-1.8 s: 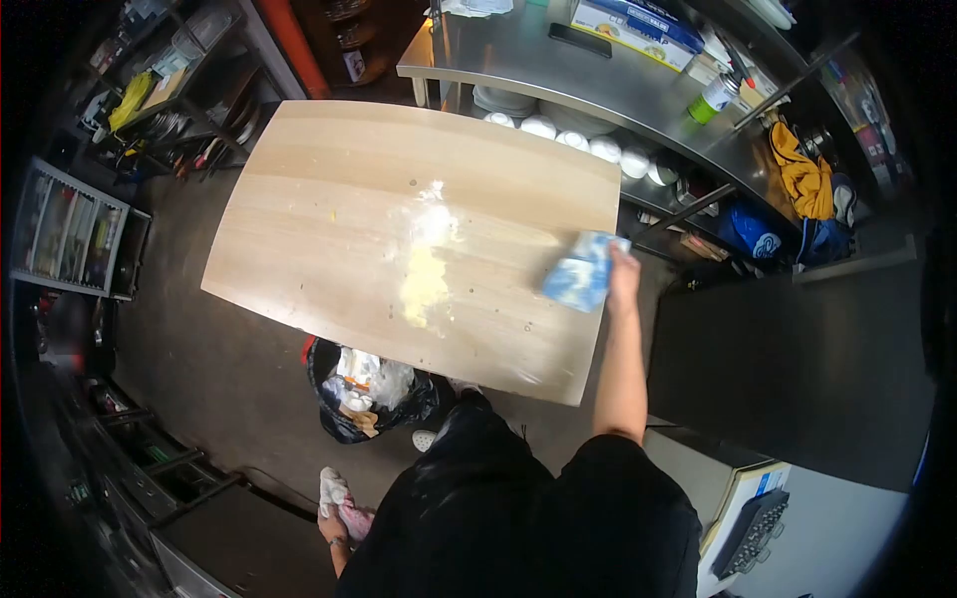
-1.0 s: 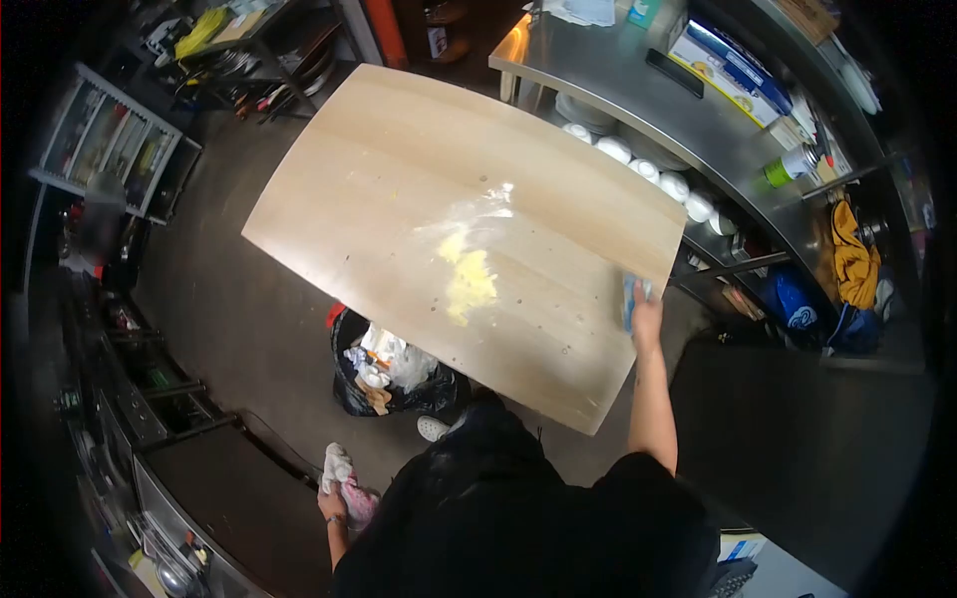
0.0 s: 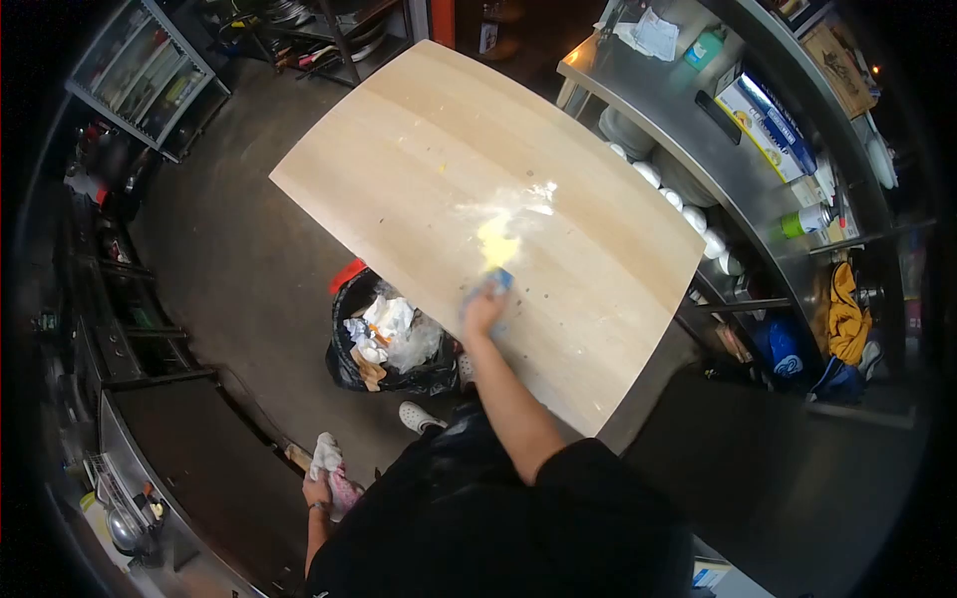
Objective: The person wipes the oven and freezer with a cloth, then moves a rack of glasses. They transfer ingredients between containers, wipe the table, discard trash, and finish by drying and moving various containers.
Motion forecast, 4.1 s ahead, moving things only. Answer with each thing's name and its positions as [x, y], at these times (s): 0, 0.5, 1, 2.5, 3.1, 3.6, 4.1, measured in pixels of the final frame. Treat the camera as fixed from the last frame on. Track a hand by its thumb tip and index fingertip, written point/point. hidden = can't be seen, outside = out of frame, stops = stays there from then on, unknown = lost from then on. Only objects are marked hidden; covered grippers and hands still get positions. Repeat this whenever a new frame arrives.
blue cleaning cloth: [490, 290] [633, 243] [489, 224] [466, 303] [484, 179] [387, 264] [601, 167]
white and pink towel: [333, 472] [336, 481] [350, 465] [324, 498] [331, 470] [334, 466] [337, 464]
left hand: [323, 467]/[312, 464] [326, 473]/[314, 473] [340, 454]/[330, 455] [312, 491]/[309, 488] [317, 460]/[313, 459] [319, 458]/[314, 460] [325, 454]/[314, 458]
right hand: [491, 275]/[499, 272] [635, 221]/[629, 225] [480, 233]/[471, 214] [496, 290]/[498, 290] [469, 182]/[475, 163] [404, 240]/[406, 243] [600, 162]/[606, 157]

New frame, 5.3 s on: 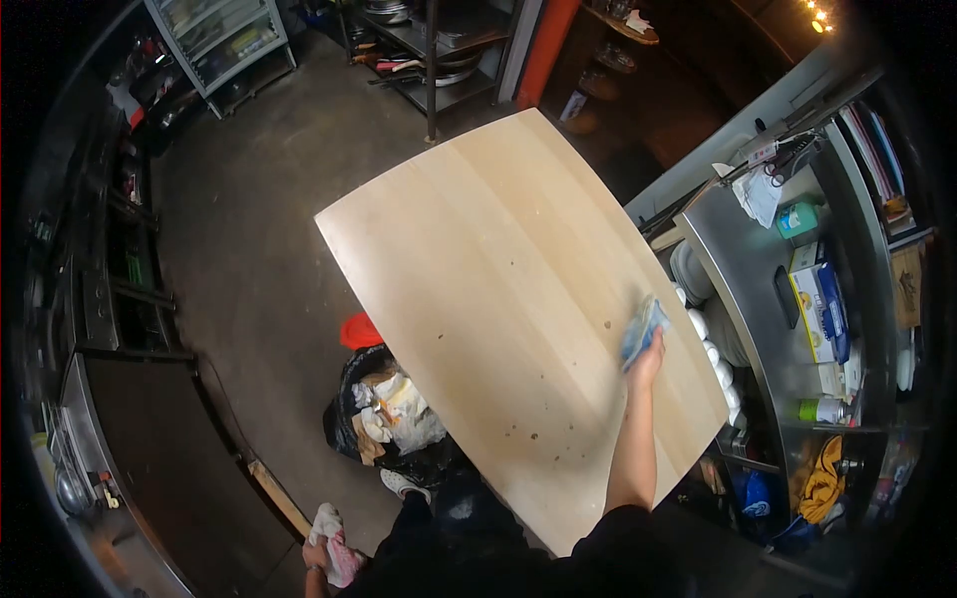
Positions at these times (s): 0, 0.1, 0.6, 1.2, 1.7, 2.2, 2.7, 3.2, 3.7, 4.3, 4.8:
blue cleaning cloth: [643, 330] [636, 284] [472, 269] [393, 435] [662, 372] [486, 352] [489, 385] [533, 386] [598, 547] [426, 342] [639, 517]
white and pink towel: [333, 543] [337, 542] [344, 548] [325, 556] [334, 541] [333, 551] [328, 535] [329, 520] [300, 514] [305, 536] [321, 490]
left hand: [323, 533]/[313, 531] [323, 532]/[314, 530] [328, 538]/[324, 538] [313, 545]/[306, 540] [321, 531]/[314, 529] [321, 543]/[315, 541] [320, 529]/[316, 527] [327, 509]/[317, 502] [298, 507]/[293, 499] [295, 526]/[292, 524] [327, 483]/[321, 479]
right hand: [656, 324]/[648, 313] [627, 277]/[628, 267] [451, 277]/[445, 254] [408, 416]/[410, 411] [660, 369]/[657, 361] [511, 343]/[506, 338] [486, 397]/[495, 372] [530, 396]/[541, 375] [600, 552]/[615, 551] [399, 362]/[406, 334] [638, 517]/[654, 517]

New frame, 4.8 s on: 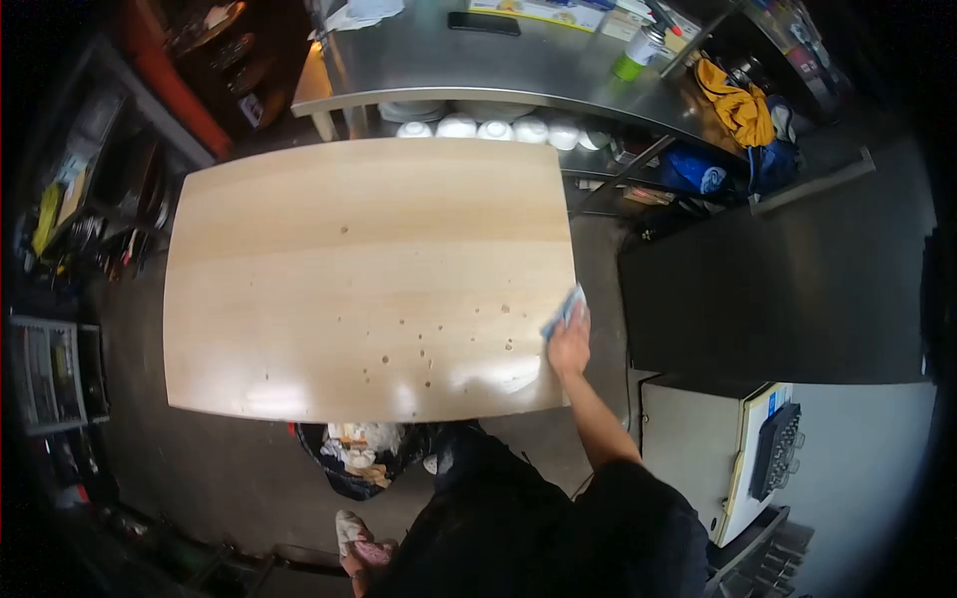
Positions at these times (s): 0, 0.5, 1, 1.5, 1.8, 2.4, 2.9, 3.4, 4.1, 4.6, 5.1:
blue cleaning cloth: [564, 312] [544, 205] [294, 181] [215, 398] [368, 357] [467, 302] [337, 448] outside outside stops
white and pink towel: [362, 540] [354, 525] [372, 541] [387, 461] [406, 443] [404, 452] [437, 574] [531, 568] [419, 591] [573, 464] [458, 442]
left hand: [356, 532]/[357, 532] [348, 509]/[348, 513] [360, 528]/[363, 531] [366, 455]/[371, 449] [378, 427]/[391, 426] [383, 441]/[374, 427] [419, 583]/[422, 584] [523, 584]/[531, 578] outside [450, 509]/[438, 504] [413, 559]/[411, 556]
right hand: [560, 315]/[580, 298] [533, 211]/[537, 186] [274, 193]/[271, 170] [201, 406]/[185, 406] [356, 381]/[327, 370] [469, 301]/[459, 289] [318, 492]/[308, 489] outside [403, 584]/[423, 573] [566, 452]/[559, 449] [473, 503]/[465, 476]

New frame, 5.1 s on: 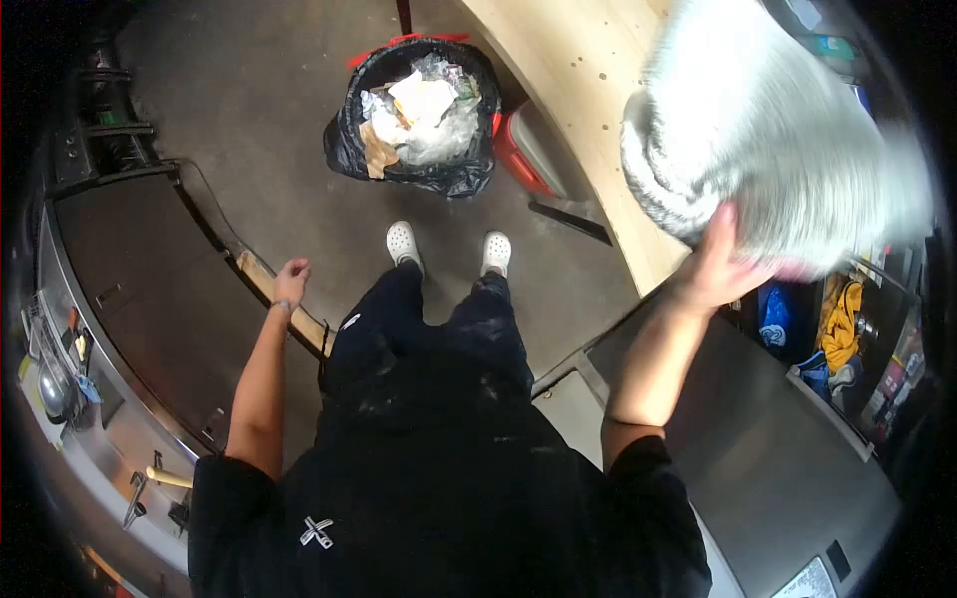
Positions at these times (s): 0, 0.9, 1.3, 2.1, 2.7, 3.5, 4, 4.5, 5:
white and pink towel: [755, 149] [569, 336] [476, 294] [555, 413] [584, 358] [586, 375] [605, 277] [642, 319] [669, 378]
left hand: [310, 262]/[309, 257] [270, 308]/[270, 304] [285, 293]/[287, 288] [262, 319]/[263, 316] [260, 311]/[260, 307] [281, 270]/[278, 262] [288, 272]/[286, 265] [308, 321]/[305, 315] [310, 340]/[309, 335]
right hand: [608, 221]/[637, 191] [547, 313]/[546, 302] [499, 283]/[505, 276] [553, 387]/[546, 378] [610, 357]/[607, 334] [641, 271]/[655, 266] [540, 280]/[545, 269] [616, 284]/[617, 277] [629, 363]/[629, 355]

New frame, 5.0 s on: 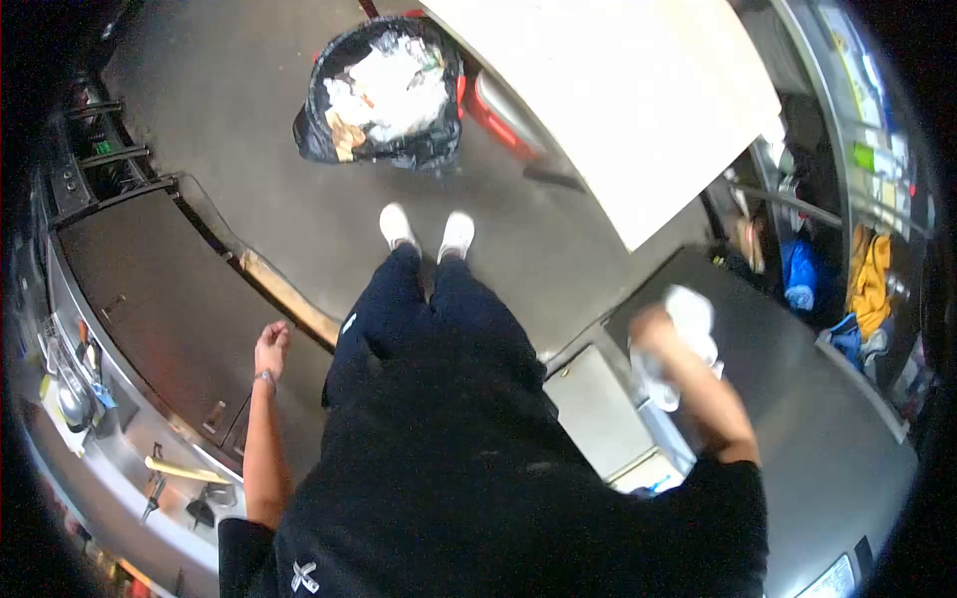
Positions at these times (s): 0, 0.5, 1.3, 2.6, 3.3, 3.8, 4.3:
white and pink towel: [677, 344] [630, 435] [580, 477] hidden hidden hidden hidden
red round bin lid: [392, 16] [392, 16] [392, 16] [392, 16] [392, 16] [335, 22] [364, 77]
left hand: [285, 324]/[286, 320] [279, 311]/[278, 303] [263, 286]/[264, 280] [258, 273]/[256, 269] [295, 57]/[290, 64] [306, 38]/[307, 40] [315, 131]/[300, 129]
right hand: [628, 328]/[629, 319] [605, 399]/[602, 390] [738, 361]/[733, 352] [547, 442]/[549, 437] [453, 340]/[460, 339] [423, 296]/[436, 293] [495, 353]/[501, 340]

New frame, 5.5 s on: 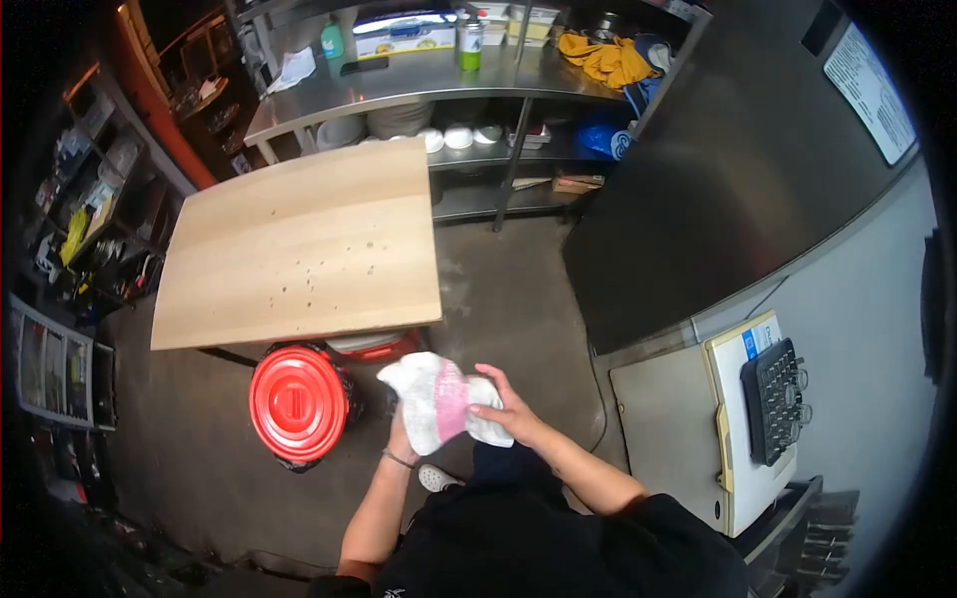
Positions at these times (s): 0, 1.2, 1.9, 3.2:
white and pink towel: [444, 401] [542, 337] [711, 257] [677, 287]
left hand: [419, 390]/[433, 377] [430, 430]/[422, 422] [382, 419]/[379, 414] [353, 444]/[358, 440]
right hand: [474, 403]/[476, 368] [547, 363]/[553, 360] [715, 258]/[730, 254] [716, 349]/[726, 335]

